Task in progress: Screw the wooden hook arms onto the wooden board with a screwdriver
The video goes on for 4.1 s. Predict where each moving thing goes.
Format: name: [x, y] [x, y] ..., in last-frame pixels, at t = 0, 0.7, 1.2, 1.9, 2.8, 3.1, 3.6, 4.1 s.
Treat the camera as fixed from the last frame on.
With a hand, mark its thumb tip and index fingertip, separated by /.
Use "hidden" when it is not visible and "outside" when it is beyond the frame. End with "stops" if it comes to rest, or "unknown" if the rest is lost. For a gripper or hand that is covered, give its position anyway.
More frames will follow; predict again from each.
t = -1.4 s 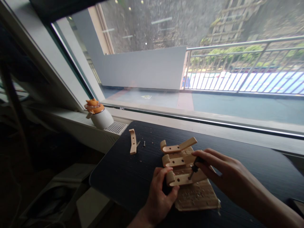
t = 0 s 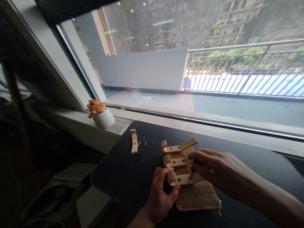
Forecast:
right hand: [194, 162]/[190, 163] [192, 162]/[197, 165] [193, 165]/[195, 167] [193, 164]/[195, 166] [193, 162]/[194, 166] [193, 161]/[196, 164] [194, 162]/[195, 166] [195, 164]/[194, 160]

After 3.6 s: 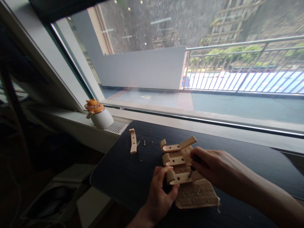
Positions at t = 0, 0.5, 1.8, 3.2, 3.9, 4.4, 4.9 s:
black-handled screwdriver: [193, 167] [195, 164] [193, 166] hidden [241, 168] [250, 168] [225, 164]
wooden board with hook arms: [190, 176] [191, 177] [191, 176] [207, 176] [206, 175] [213, 174] [212, 174]
left hand: [174, 184]/[173, 169] [174, 184]/[174, 170] [174, 183]/[173, 170] [178, 170]/[173, 148] [197, 175]/[198, 173] [209, 176]/[207, 175] [208, 172]/[209, 175]

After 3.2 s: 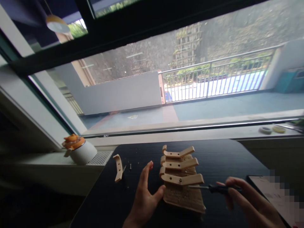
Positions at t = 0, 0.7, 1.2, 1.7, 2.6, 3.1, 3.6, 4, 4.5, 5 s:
black-handled screwdriver: hidden [200, 163] [203, 162] [188, 164] [188, 164] [186, 163] [185, 163] [185, 164] [185, 162] [186, 166]
wooden board with hook arms: [182, 180] [182, 180] [186, 177] [187, 178] stops
left hand: [159, 184]/[152, 163] [176, 182]/[177, 180] [184, 180]/[182, 179] [184, 176]/[185, 179] [183, 185]/[179, 182] [184, 184]/[179, 182] [184, 181]/[180, 180] [185, 183]/[181, 182] [185, 182]/[180, 182] [186, 181]/[185, 178]

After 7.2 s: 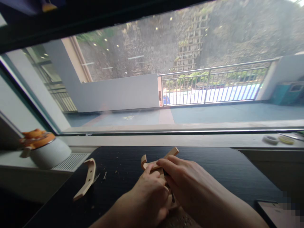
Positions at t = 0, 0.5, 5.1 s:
black-handled screwdriver: [168, 182] [168, 174] [167, 176]
wooden board with hook arms: [175, 205] [177, 214] [177, 201]
left hand: [173, 207]/[174, 203] [178, 203]/[177, 199] [177, 190]/[172, 201]
right hand: [166, 183]/[158, 178] [166, 175]/[159, 176] outside

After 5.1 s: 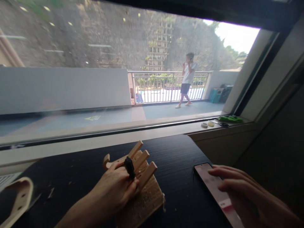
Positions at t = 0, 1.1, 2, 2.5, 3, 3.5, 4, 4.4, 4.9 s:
black-handled screwdriver: [130, 168] [127, 172] [126, 172] [126, 172] [123, 174] [125, 173] [123, 174] stops
left hand: [138, 177]/[134, 188] [136, 195]/[134, 192] [137, 192]/[134, 188] [137, 195]/[134, 189] [137, 194]/[135, 188] [137, 195]/[133, 191] [136, 196]/[130, 194] [130, 198]/[127, 193] [132, 195]/[132, 188]
right hand: [229, 192]/[220, 187] [131, 165]/[121, 169] unknown

